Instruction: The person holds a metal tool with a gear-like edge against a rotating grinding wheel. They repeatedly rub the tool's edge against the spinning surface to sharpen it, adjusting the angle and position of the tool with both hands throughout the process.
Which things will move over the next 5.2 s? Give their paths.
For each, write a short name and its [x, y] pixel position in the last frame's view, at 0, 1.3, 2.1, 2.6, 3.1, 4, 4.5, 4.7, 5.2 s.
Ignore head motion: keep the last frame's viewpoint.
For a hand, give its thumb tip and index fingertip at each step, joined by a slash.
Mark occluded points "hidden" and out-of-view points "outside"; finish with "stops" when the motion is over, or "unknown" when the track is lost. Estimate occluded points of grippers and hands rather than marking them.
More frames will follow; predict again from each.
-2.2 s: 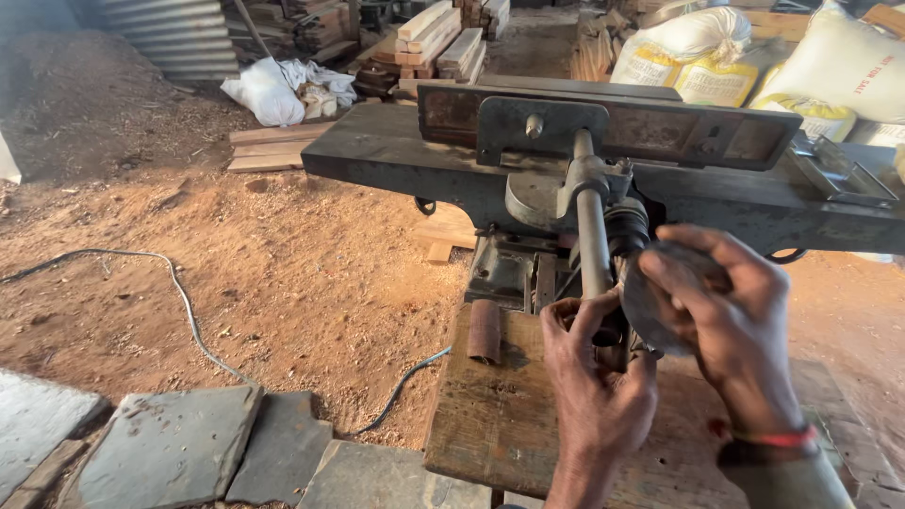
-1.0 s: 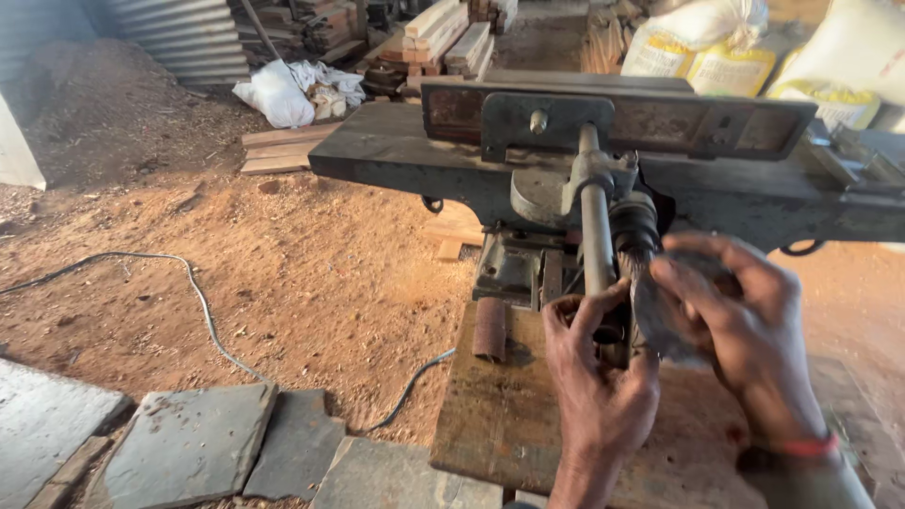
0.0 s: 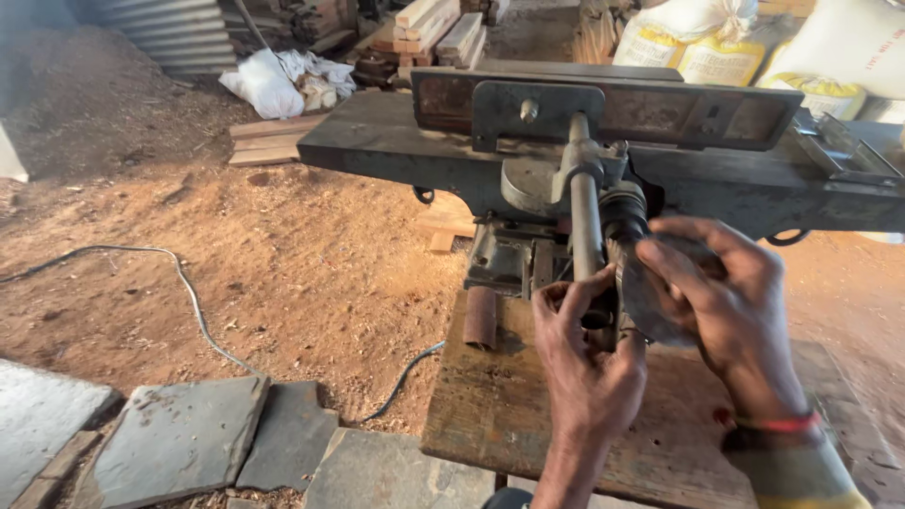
round grinding disc: [670, 291] [664, 288] [662, 316] [669, 328] [657, 354] [658, 355] [690, 337] [749, 305] [738, 308]
toothed circular saw blade: [617, 300] [610, 297] [623, 309] [629, 326] [623, 347] [621, 337] [622, 333] [619, 326] [603, 307]
left hand: [627, 331]/[608, 276] [627, 329]/[604, 273] [635, 339]/[615, 281] [660, 383]/[604, 279] [628, 415]/[579, 306] [632, 390]/[584, 299] [623, 363]/[603, 293] [618, 374]/[599, 292] [603, 363]/[591, 295]
right hand: [649, 250]/[654, 228] [642, 251]/[650, 229] [647, 349]/[628, 309] [643, 361]/[631, 317] [633, 350]/[626, 315] [635, 349]/[626, 311] [689, 328]/[701, 275] [742, 277]/[768, 236] [724, 276]/[752, 238]

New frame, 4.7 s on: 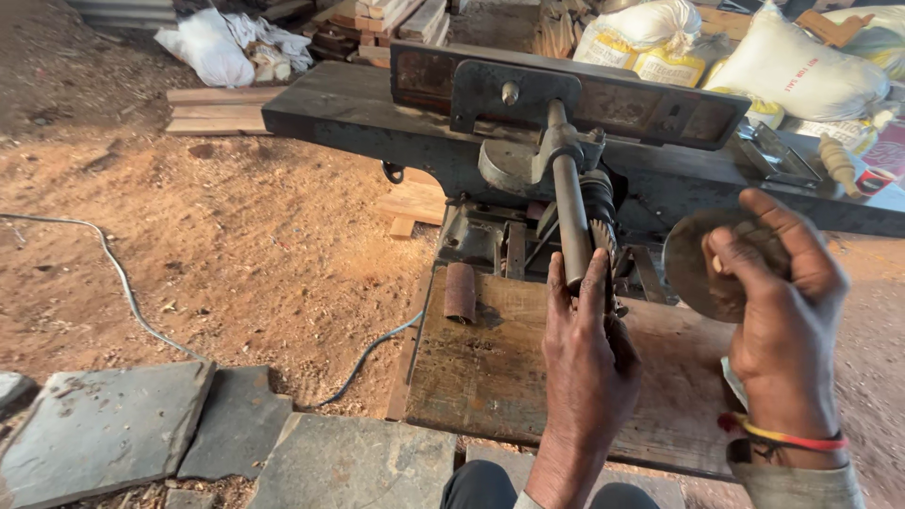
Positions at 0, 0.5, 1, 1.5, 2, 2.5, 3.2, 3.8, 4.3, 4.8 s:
round grinding disc: [723, 264] [716, 265] [700, 282] [683, 284] [657, 269] [657, 263] [702, 259] [669, 246] [662, 247] [659, 253]
toothed circular saw blade: [608, 283] [593, 265] [589, 263] [591, 256] [595, 252] [600, 264] [604, 247] stops
left hand: [604, 329]/[591, 250] [590, 320]/[585, 252] [594, 317]/[559, 231] [594, 311]/[565, 228] [606, 307]/[571, 226] [588, 319]/[587, 227] [592, 324]/[582, 230] [603, 328]/[589, 227] [589, 326]/[594, 238] [619, 298]/[600, 243]
right hand: [719, 238]/[742, 201] [705, 235]/[731, 201] [684, 249]/[712, 213] [665, 255]/[696, 218] [637, 242]/[663, 205] [637, 238]/[654, 206] [691, 229]/[708, 199] [648, 223]/[665, 190] [642, 222]/[658, 192] [633, 229]/[649, 200]

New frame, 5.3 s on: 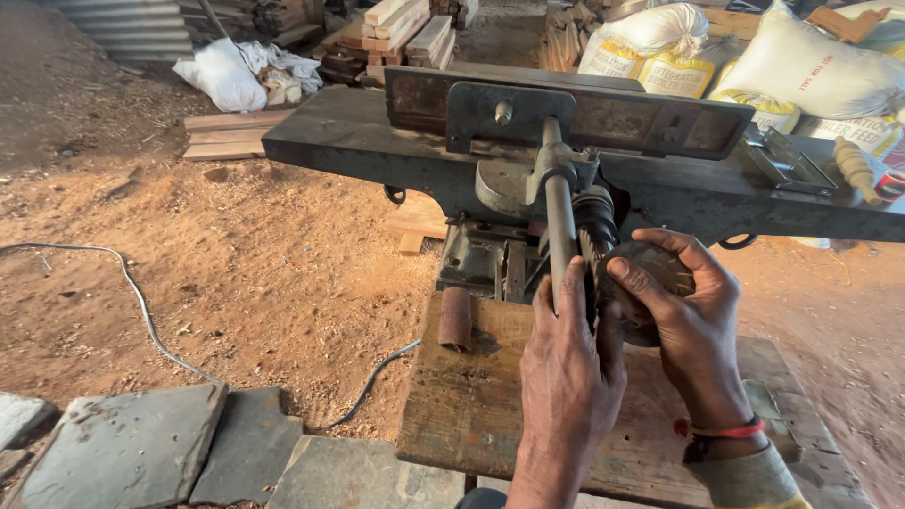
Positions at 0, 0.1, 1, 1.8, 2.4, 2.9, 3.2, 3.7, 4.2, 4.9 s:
round grinding disc: [648, 293] [647, 292] [641, 281] [627, 266] [641, 270] [616, 240] [619, 245] [640, 268] [626, 243] [629, 240]
toothed circular saw blade: [590, 286] [591, 285] [587, 289] [582, 293] [593, 285] [596, 303] [596, 308] [595, 279] [604, 308] [607, 306]
left hand: [603, 312]/[568, 266] [597, 317]/[566, 258] [587, 335]/[564, 261] [585, 321]/[566, 260] [594, 319]/[576, 252] [597, 329]/[578, 263] [597, 334]/[576, 263] [600, 327]/[583, 254] [603, 323]/[586, 259] [601, 321]/[587, 260]
right hand: [618, 268]/[634, 239] [620, 269]/[634, 239] [620, 258]/[634, 227] [603, 229]/[617, 206] [621, 239]/[631, 217] [604, 215]/[613, 195] [608, 217]/[615, 198] [625, 231]/[633, 211] [611, 214]/[616, 194] [615, 212]/[622, 194]

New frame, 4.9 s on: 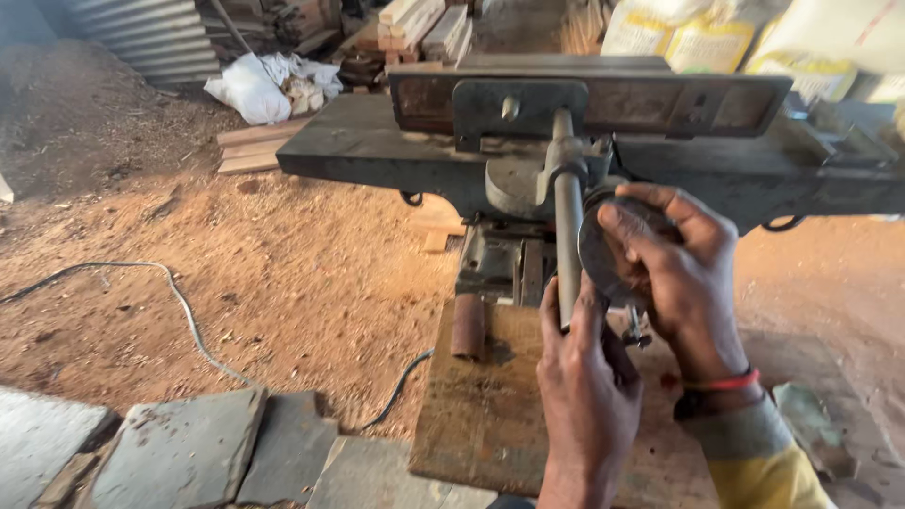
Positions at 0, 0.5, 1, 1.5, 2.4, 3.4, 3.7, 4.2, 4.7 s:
round grinding disc: [629, 252] [640, 282] [623, 257] [643, 289] [626, 266] [620, 258] [617, 249] [640, 280] [617, 248]
toothed circular saw blade: [609, 322] [592, 299] [600, 329] [594, 307] [599, 324] [603, 326] [603, 324] [592, 298] [596, 321]
right hand: [612, 223]/[620, 202] [620, 237]/[626, 216] [605, 225]/[612, 204] [621, 244]/[627, 222] [607, 230]/[614, 208] [604, 220]/[613, 200] [603, 219]/[609, 197] [618, 238]/[626, 217] [601, 218]/[609, 194]

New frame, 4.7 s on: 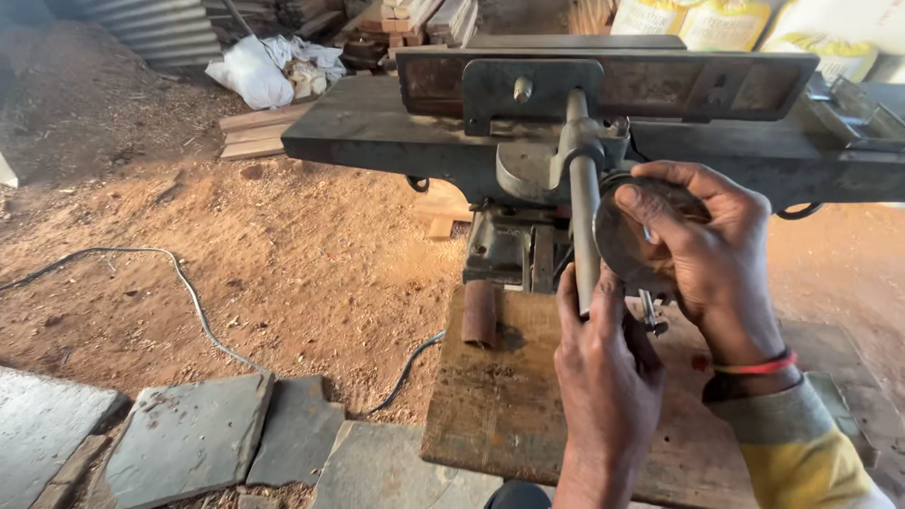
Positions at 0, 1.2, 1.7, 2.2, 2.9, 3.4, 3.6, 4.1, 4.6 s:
round grinding disc: [649, 236] [667, 269] [650, 244] [669, 272] [679, 274] [703, 276] [684, 276] [656, 240] [673, 262]
toothed circular saw blade: [625, 311] [614, 279] [622, 311] [617, 281] [622, 278] [616, 279] [623, 277] [629, 311] [621, 271]
right hand: [634, 204]/[642, 180] [647, 225]/[653, 203] [635, 210]/[641, 188] [647, 231]/[655, 209] [660, 233]/[664, 211] [683, 239]/[689, 215] [669, 236]/[670, 216] [640, 207]/[642, 189] [654, 225]/[657, 206]

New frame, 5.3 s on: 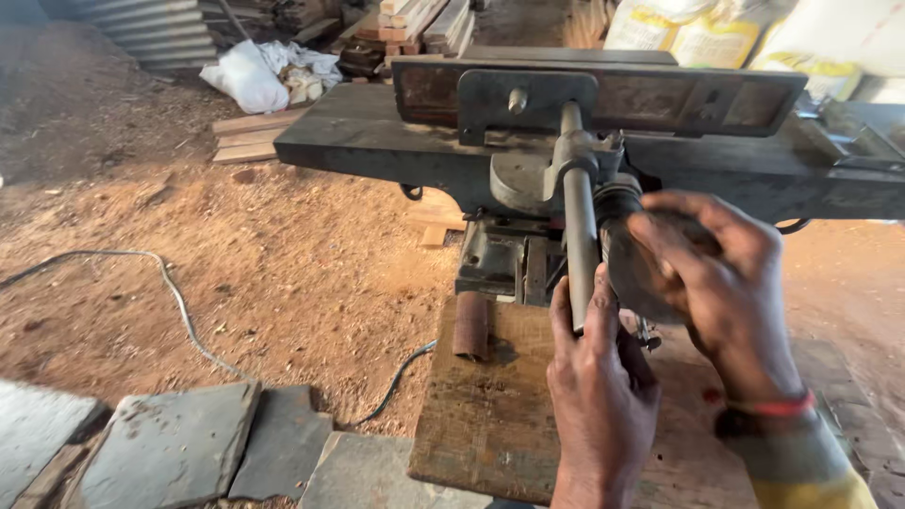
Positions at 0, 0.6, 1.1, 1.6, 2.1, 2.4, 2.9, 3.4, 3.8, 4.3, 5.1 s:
round grinding disc: [662, 269] [649, 253] [688, 288] [670, 288] [660, 260] [657, 263] [667, 273] [644, 256] [638, 242] [662, 249] [639, 247]
toothed circular saw blade: [611, 288] [621, 324] [611, 296] [614, 293] [621, 304] [626, 319] [613, 291] [612, 317] [621, 326] [618, 293] [597, 297]
right hand: [644, 229]/[650, 207] [631, 217]/[634, 198] [673, 244]/[673, 225] [649, 244]/[650, 227] [636, 220]/[633, 203] [635, 219]/[635, 201] [647, 232]/[647, 212] [624, 215]/[625, 198] [627, 199]/[631, 182] [648, 239]/[659, 217] [620, 255]/[634, 229]

